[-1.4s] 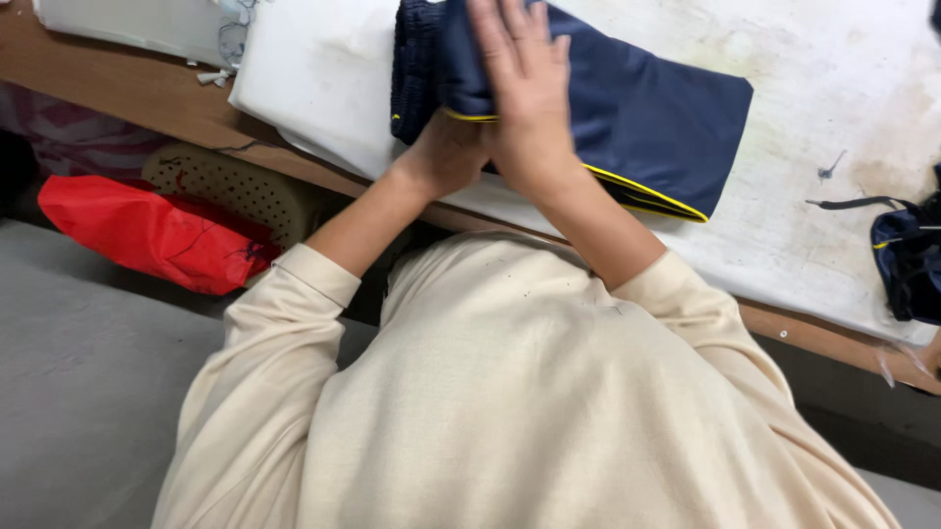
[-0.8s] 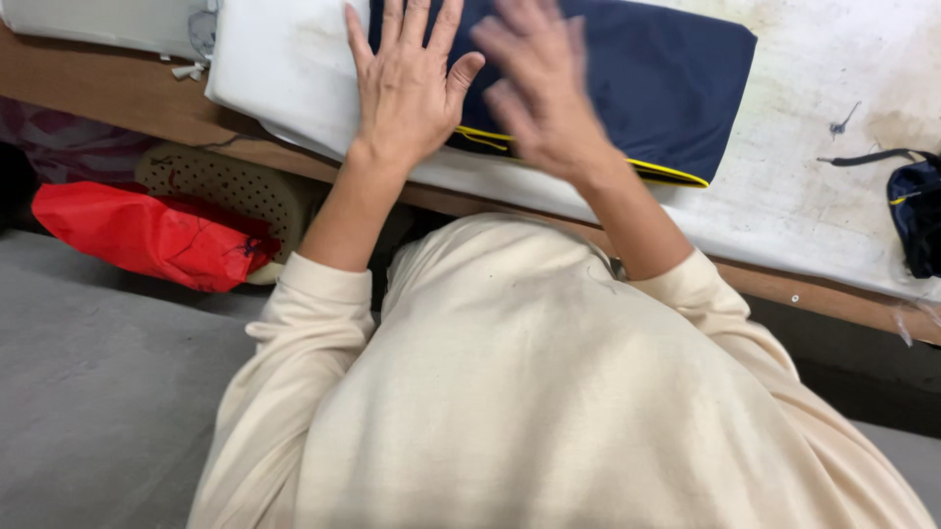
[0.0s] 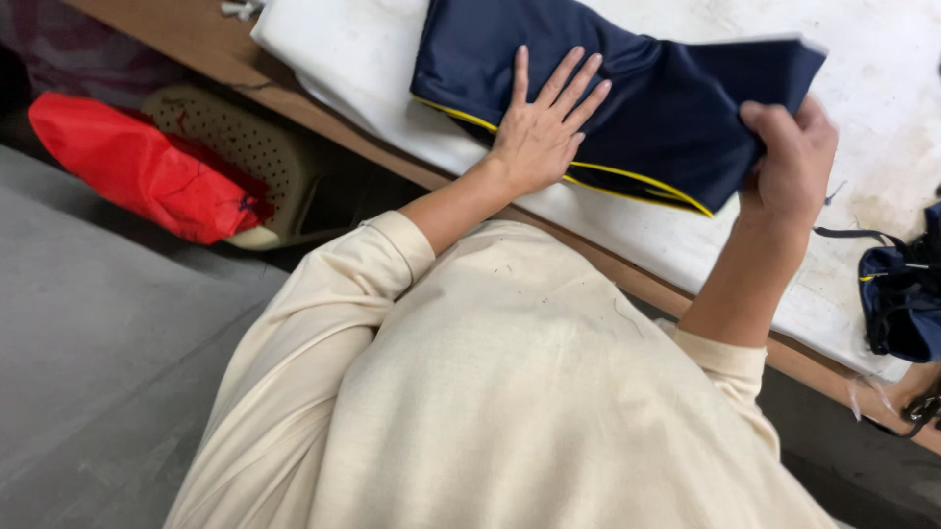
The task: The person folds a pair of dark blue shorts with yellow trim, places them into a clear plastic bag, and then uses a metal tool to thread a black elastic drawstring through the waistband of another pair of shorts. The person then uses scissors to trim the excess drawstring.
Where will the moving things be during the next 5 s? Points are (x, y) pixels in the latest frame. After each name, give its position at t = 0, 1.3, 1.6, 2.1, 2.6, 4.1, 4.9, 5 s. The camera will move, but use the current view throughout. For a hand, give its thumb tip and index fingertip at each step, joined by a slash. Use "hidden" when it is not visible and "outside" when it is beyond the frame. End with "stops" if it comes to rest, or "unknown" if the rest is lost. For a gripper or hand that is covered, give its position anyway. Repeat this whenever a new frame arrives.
folded navy shorts with yellow trim: (610, 106) (493, 90) (489, 107) outside (548, 47) (587, 64) (587, 85) (586, 84)
left hand: (582, 140)/(607, 81) (508, 190)/(529, 156) (465, 67)/(420, 38) (485, 50)/(529, 46) outside (548, 116)/(529, 68) outside outside
right hand: (751, 116)/(752, 99) (477, 44)/(492, 4) (512, 57)/(527, 38) (573, 76)/(553, 16) (595, 114)/(558, 88) (546, 58)/(548, 8) (636, 70)/(678, 79) (628, 75)/(660, 90)

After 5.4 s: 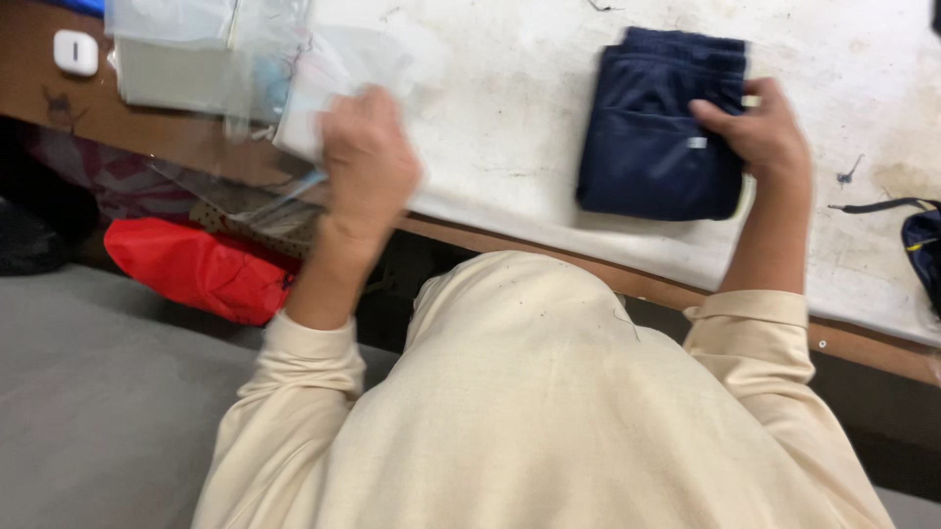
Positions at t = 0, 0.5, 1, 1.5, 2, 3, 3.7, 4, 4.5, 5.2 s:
folded navy shorts with yellow trim: (662, 128) (679, 133) (679, 133) (692, 145) (739, 153) (739, 153) (703, 159) (701, 158) (702, 163) (626, 120)
clear plastic bag: (287, 125) (478, 113) (478, 61) (470, 62) (441, 129) (533, 72) outside (586, 20) (576, 0) outside
left hand: (385, 119)/(392, 122) (465, 224)/(471, 217) (486, 50)/(451, 34) (542, 79)/(565, 70) (509, 249)/(484, 229) (508, 106)/(516, 68) (499, 72)/(544, 35) (516, 50)/(587, 6) (512, 59)/(571, 6) (520, 79)/(594, 13)
right hand: (697, 105)/(738, 89) (577, 45)/outside (666, 90)/(705, 53) (715, 156)/(722, 157) (550, 168)/(523, 139) (578, 113)/(598, 34) (767, 112)/(809, 132) (747, 130)/(742, 131) (750, 166)/(769, 124) (636, 59)/(646, 33)

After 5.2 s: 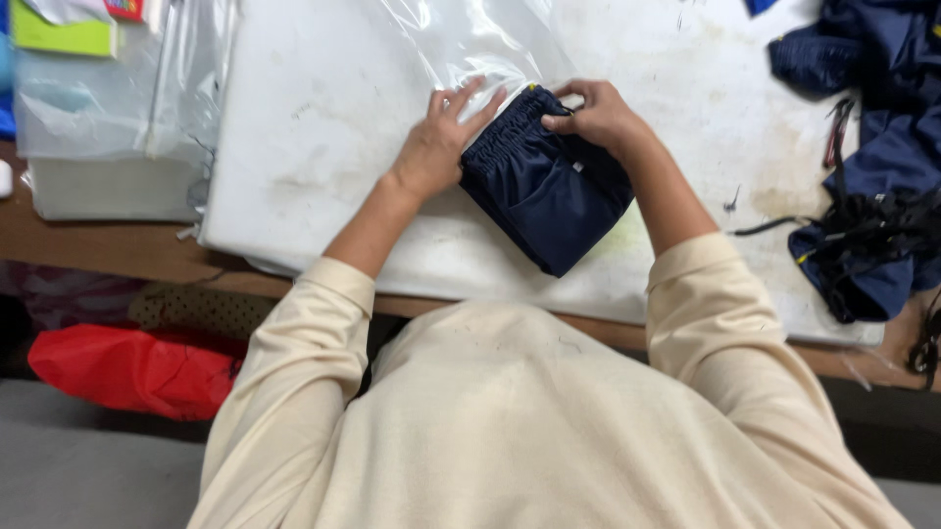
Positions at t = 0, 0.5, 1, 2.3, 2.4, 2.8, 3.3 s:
folded navy shorts with yellow trim: (544, 179) (541, 157) (536, 141) (517, 213) (509, 197) (472, 129) (448, 94)
clear plastic bag: (478, 44) outside (509, 35) (507, 110) (499, 110) (456, 85) (446, 91)
left hand: (443, 153)/(498, 94) (452, 131)/(493, 97) (453, 94)/(449, 93) (451, 213)/(446, 168) (459, 209)/(443, 168) (440, 201)/(430, 152) (435, 204)/(417, 156)
right hand: (544, 125)/(552, 101) (548, 86)/(567, 95) (564, 80)/(578, 90) (521, 303)/(504, 258) (516, 290)/(487, 247) (503, 214)/(461, 169) (476, 163)/(439, 145)

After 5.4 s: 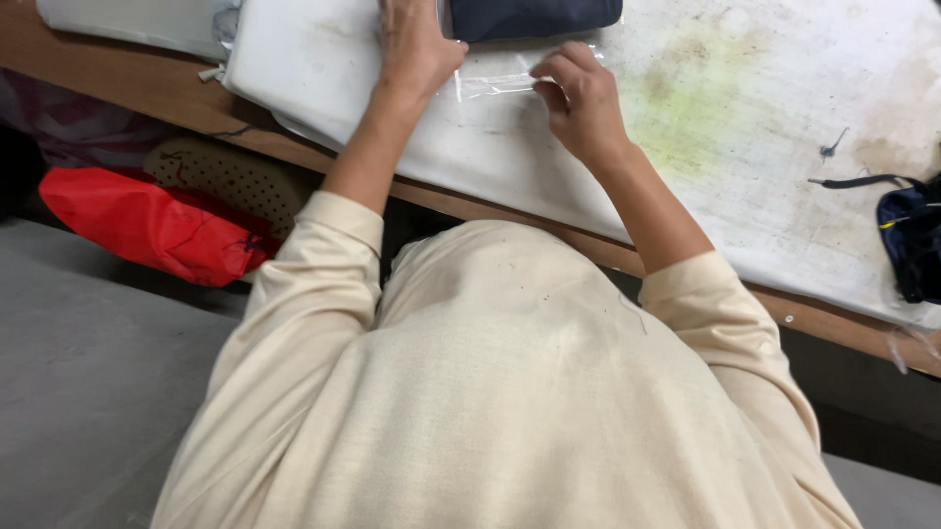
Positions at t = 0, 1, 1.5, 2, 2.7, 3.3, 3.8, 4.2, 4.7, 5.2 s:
folded navy shorts with yellow trim: (532, 18) (532, 18) (532, 18) outside outside outside outside outside outside hidden
clear plastic bag: (532, 32) (531, 32) (522, 2) (518, 1) (521, 6) outside outside outside outside hidden
left hand: (471, 47)/outside (439, 57)/(409, 2) (407, 50)/(460, 38) (426, 63)/(423, 78) (438, 18)/(431, 39) (413, 3)/outside outside outside outside (361, 3)/outside
right hand: (540, 85)/(537, 77) (559, 145)/(544, 141) (757, 230)/(771, 215) (605, 74)/(605, 67) (604, 28)/(608, 49) (612, 14)/outside outside outside outside outside

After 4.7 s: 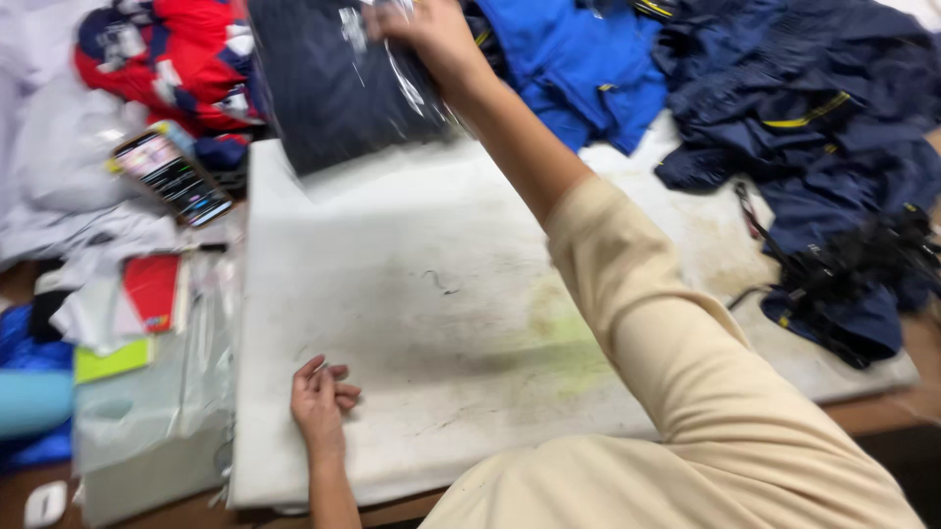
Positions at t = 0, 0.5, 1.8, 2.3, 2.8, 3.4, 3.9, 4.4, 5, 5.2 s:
loose navy shorts with yellow trim: (801, 96) (857, 167) (735, 138) hidden hidden (491, 343) (508, 356) (508, 366) (504, 355) (502, 353)
left hand: (324, 369)/(323, 357) (319, 379)/(320, 371) (603, 112)/(602, 44) unknown
right hand: (382, 40)/(378, 31) (761, 130)/(793, 108) (650, 333)/(663, 299) (604, 228)/(601, 186) (638, 273)/(613, 275) (603, 353)/(618, 314) (625, 321)/(630, 308) (658, 360)/(665, 362) (616, 320)/(619, 325) (575, 336)/(587, 334)

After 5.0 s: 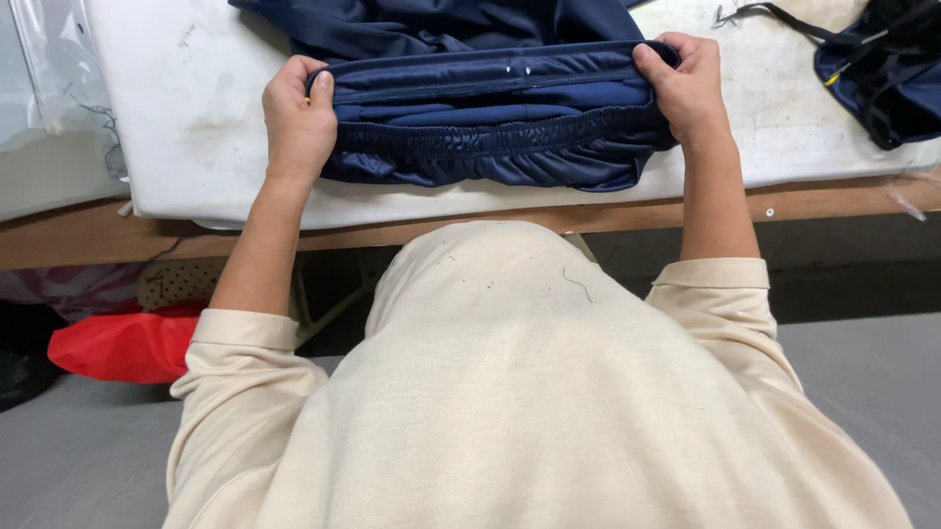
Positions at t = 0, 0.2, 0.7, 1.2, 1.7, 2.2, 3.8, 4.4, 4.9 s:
loose navy shorts with yellow trim: (478, 81) (476, 77) (469, 19) (480, 24) stops
black drawstring: (779, 15) (779, 15) (814, 46) (776, 127) (374, 201) hidden (483, 6) (547, 85) (554, 82)
thin metal threading tool: hidden hidden hidden hidden hidden hidden (371, 95) (373, 105) (377, 124)
left hand: (331, 73)/(334, 76) (376, 56)/(371, 52) (516, 101)/(527, 86) (613, 173)/(621, 176) (265, 218)/(268, 227) outside (363, 118)/(379, 74) (371, 123)/(383, 77) (378, 140)/(387, 106)
right hand: (630, 49)/(631, 59) (572, 65)/(589, 65) (728, 11)/(732, 7) outside unknown

